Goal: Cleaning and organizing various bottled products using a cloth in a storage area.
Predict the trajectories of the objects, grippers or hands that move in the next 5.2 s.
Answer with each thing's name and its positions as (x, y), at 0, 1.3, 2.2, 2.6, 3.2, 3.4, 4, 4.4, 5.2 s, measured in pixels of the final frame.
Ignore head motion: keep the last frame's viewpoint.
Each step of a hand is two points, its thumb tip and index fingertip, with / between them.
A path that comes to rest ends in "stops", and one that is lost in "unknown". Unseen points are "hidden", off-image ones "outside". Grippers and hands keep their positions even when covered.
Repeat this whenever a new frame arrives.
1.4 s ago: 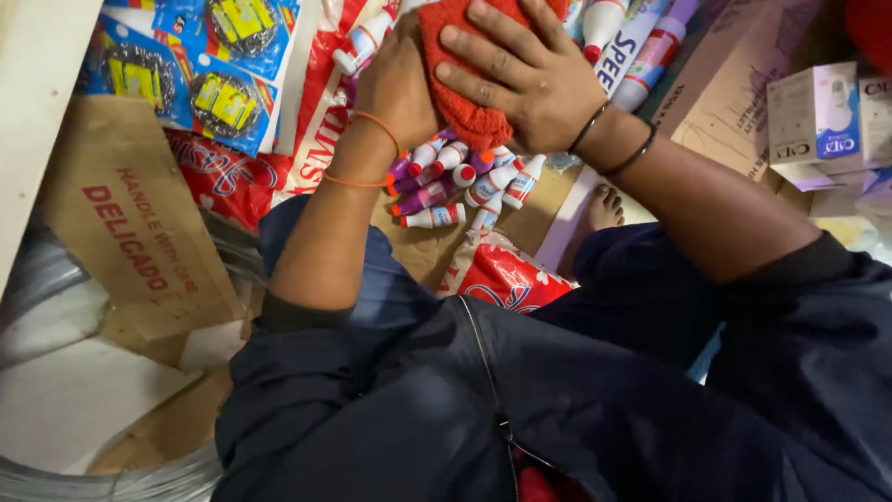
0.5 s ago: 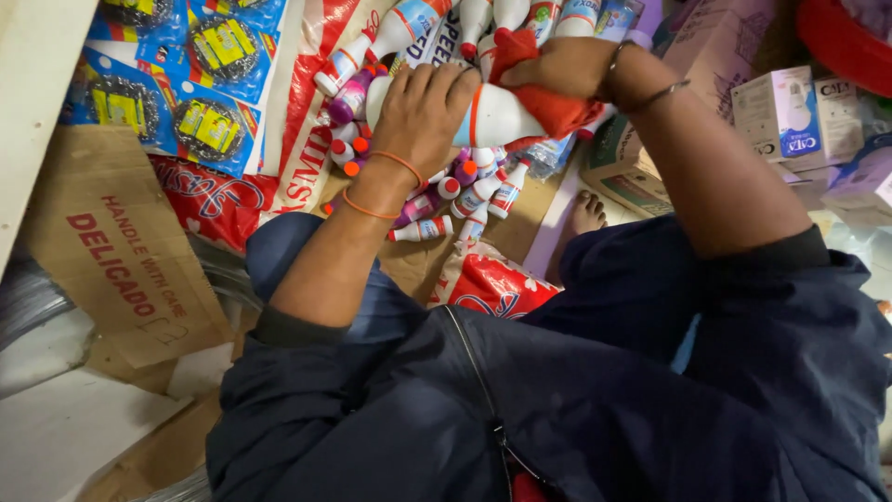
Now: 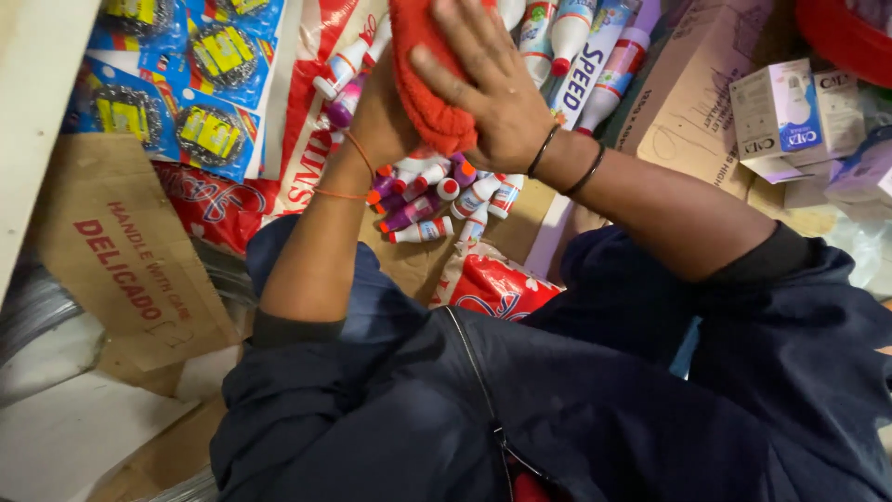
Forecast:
red cloth: (429, 72) (503, 28) (454, 27) (435, 69) (448, 45) (448, 38) (504, 22) (498, 61) (452, 65)
large white Zonrox bleach bottle with red cap: hidden (468, 107) (445, 102) (423, 116) (436, 101) (435, 96) (453, 97) (453, 109) (441, 158)
left hand: (457, 124)/(433, 47) (473, 167)/(481, 94) (456, 143)/(440, 85) (456, 133)/(434, 73) (461, 128)/(440, 65) (459, 131)/(438, 72) (465, 149)/(459, 62) (455, 154)/(456, 80) (477, 137)/(462, 60)
right hand: (424, 126)/(412, 58) outside (465, 45)/outside (446, 86)/(414, 45) (455, 60)/(436, 17) (449, 76)/(439, 11) (526, 10)/outside (505, 101)/(493, 40) (456, 119)/(426, 84)

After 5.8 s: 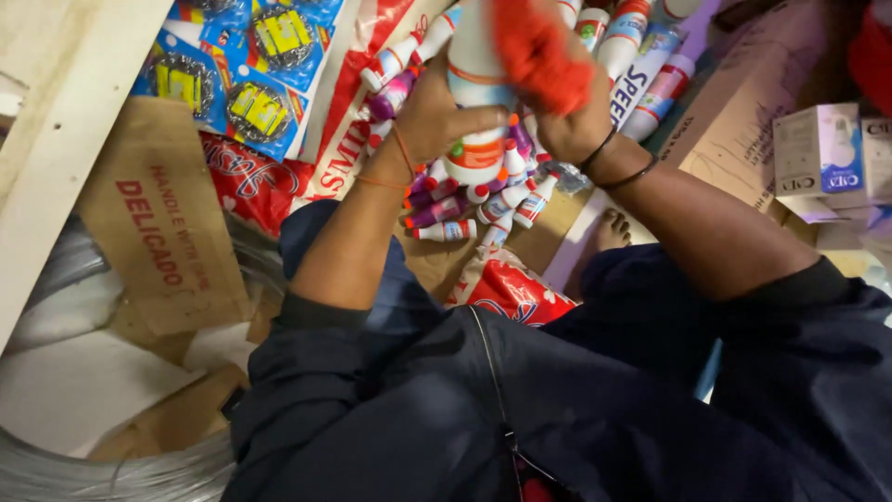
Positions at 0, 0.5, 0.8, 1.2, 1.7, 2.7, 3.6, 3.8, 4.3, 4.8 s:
red cloth: (539, 50) (519, 59) (585, 42) (602, 32) (587, 27) (558, 31) (494, 73) (538, 52) (520, 61) (521, 47)
large white Zonrox bleach bottle with red cap: (478, 84) (468, 60) (507, 102) (520, 118) (504, 67) (498, 82) (474, 117) (483, 90) stops
left hand: (499, 119)/(497, 49) (510, 96)/(462, 33) (510, 154)/(518, 84) (511, 146)/(537, 95) (520, 122)/(479, 27) (477, 61)/(496, 44) (448, 66)/(468, 36) (480, 69)/(485, 48) (455, 54)/(478, 74) (474, 58)/(484, 56)
right hand: (530, 83)/(526, 22) (490, 85)/(508, 9) (541, 71)/(535, 40) (561, 47)/(548, 19) (548, 27)/(556, 20) (525, 36)/(524, 18) (475, 97)/(479, 29) (504, 73)/(502, 4) (493, 81)/(491, 19) (492, 65)/(491, 16)

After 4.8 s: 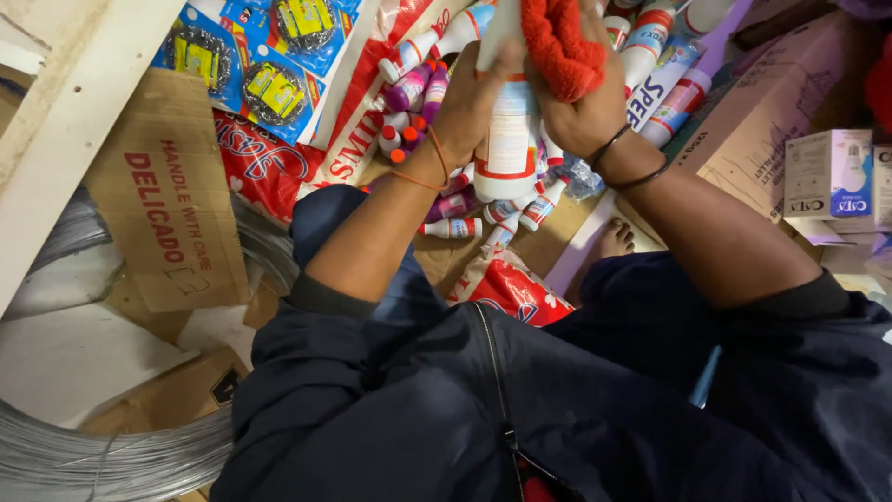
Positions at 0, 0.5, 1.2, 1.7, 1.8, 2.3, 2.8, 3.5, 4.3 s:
red cloth: (560, 46) (516, 71) (576, 45) (604, 29) (605, 26) (523, 75) (516, 78) (588, 31) (540, 57)
large white Zonrox bleach bottle with red cap: (507, 91) (499, 117) (515, 85) (528, 93) (528, 93) (503, 124) (504, 133) (514, 91) (504, 100)
left hand: (509, 54)/(516, 54) (477, 39)/(507, 25) (497, 37)/(526, 44) (511, 46)/(551, 47) (524, 60)/(543, 54) (471, 57)/(477, 22) (483, 45)/(503, 34) (492, 50)/(511, 19) (490, 58)/(501, 14)
right hand: (528, 62)/(535, 12) (505, 105)/(500, 48) (520, 78)/(541, 11) (570, 27)/(570, 9) (572, 22)/(576, 5) (498, 111)/(500, 70) (495, 109)/(492, 73) (555, 32)/(556, 17) (525, 71)/(516, 36)

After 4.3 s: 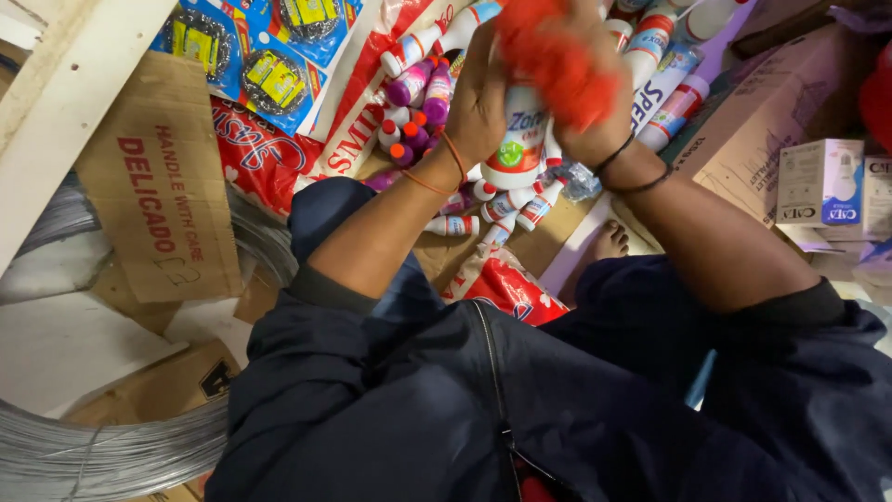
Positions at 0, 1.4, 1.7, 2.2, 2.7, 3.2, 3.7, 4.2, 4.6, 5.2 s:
red cloth: (557, 59) (593, 56) (523, 92) (526, 89) (518, 88) (529, 72) (562, 66) (577, 55) (630, 34) (592, 55)
large white Zonrox bleach bottle with red cap: (517, 100) (527, 94) (507, 162) (509, 166) (509, 169) (515, 146) (522, 112) (528, 102) (537, 89) (528, 92)
left hand: (506, 57)/(520, 13) (503, 47)/(535, 20) (498, 57)/(519, 24) (504, 41)/(538, 10) (501, 57)/(520, 22) (500, 59)/(512, 18) (506, 69)/(512, 22) (514, 68)/(528, 21) (534, 79)/(544, 39) (506, 59)/(533, 25)
right hand: (542, 72)/(535, 35) (564, 59)/(570, 18) (485, 142)/(498, 84) (494, 129)/(501, 70) (486, 137)/(490, 80) (500, 106)/(512, 46) (521, 86)/(545, 25) (539, 70)/(563, 3) (623, 18)/(632, 6) (557, 54)/(574, 6)

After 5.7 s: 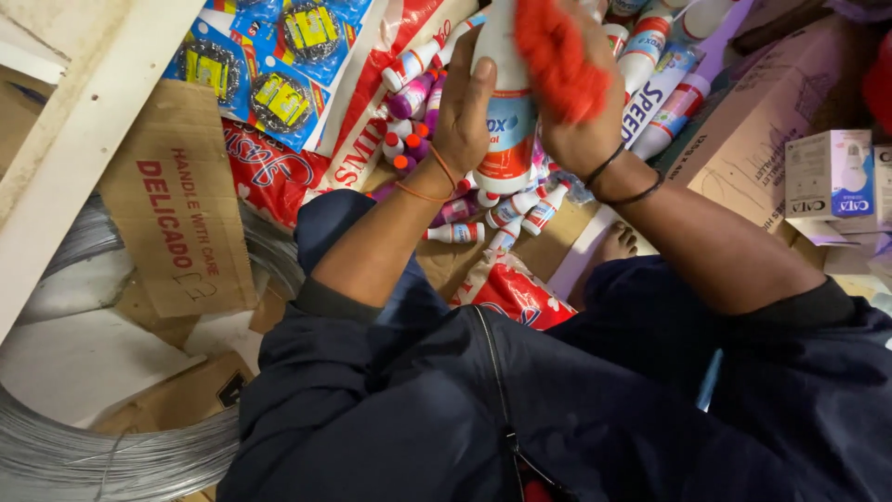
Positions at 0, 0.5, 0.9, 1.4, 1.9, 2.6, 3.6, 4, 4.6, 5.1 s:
red cloth: (560, 59) (570, 47) (588, 39) (575, 42) (599, 34) (508, 105) (606, 33) (493, 110) (521, 97) (536, 91)
large white Zonrox bleach bottle with red cap: (507, 95) (510, 95) (515, 96) (519, 100) (520, 104) (509, 134) (518, 105) (505, 104) (501, 137) (506, 131)
left hand: (484, 67)/(498, 19) (490, 69)/(507, 26) (492, 72)/(510, 29) (495, 72)/(515, 34) (493, 75)/(515, 33) (497, 64)/(509, 64) (511, 86)/(531, 50) (487, 71)/(514, 63) (479, 62)/(510, 42) (494, 78)/(517, 46)
right hand: (526, 61)/(537, 13) (534, 57)/(557, 13) (546, 38)/(548, 17) (541, 43)/outside (554, 28)/(558, 12) (496, 127)/(487, 98) (600, 7)/outside (489, 142)/(483, 120) (516, 107)/(520, 83) (514, 101)/(519, 69)

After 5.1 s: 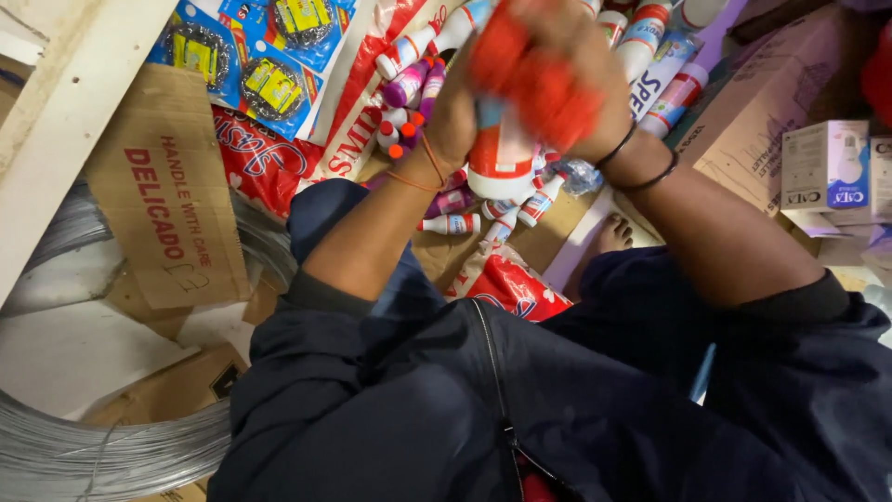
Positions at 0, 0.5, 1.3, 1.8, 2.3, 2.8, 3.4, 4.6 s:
red cloth: (532, 81) (526, 81) (605, 25) (525, 84) (496, 100) (481, 117) (553, 51) (482, 111)
large white Zonrox bleach bottle with red cap: (502, 123) (499, 122) (513, 89) (492, 128) (492, 148) (494, 94) (498, 106) (498, 92)
left hand: (489, 68)/(513, 34) (488, 57)/(511, 22) (496, 62)/(518, 33) (485, 58)/(518, 30) (490, 84)/(488, 40) (478, 52)/(514, 53) (487, 61)/(517, 31) (476, 60)/(511, 40)
right hand: (510, 92)/(515, 58) (497, 97)/(515, 57) outside (511, 94)/(514, 67) (497, 128)/(499, 102) (477, 152)/(483, 131) (513, 83)/(524, 38) (475, 143)/(487, 127)

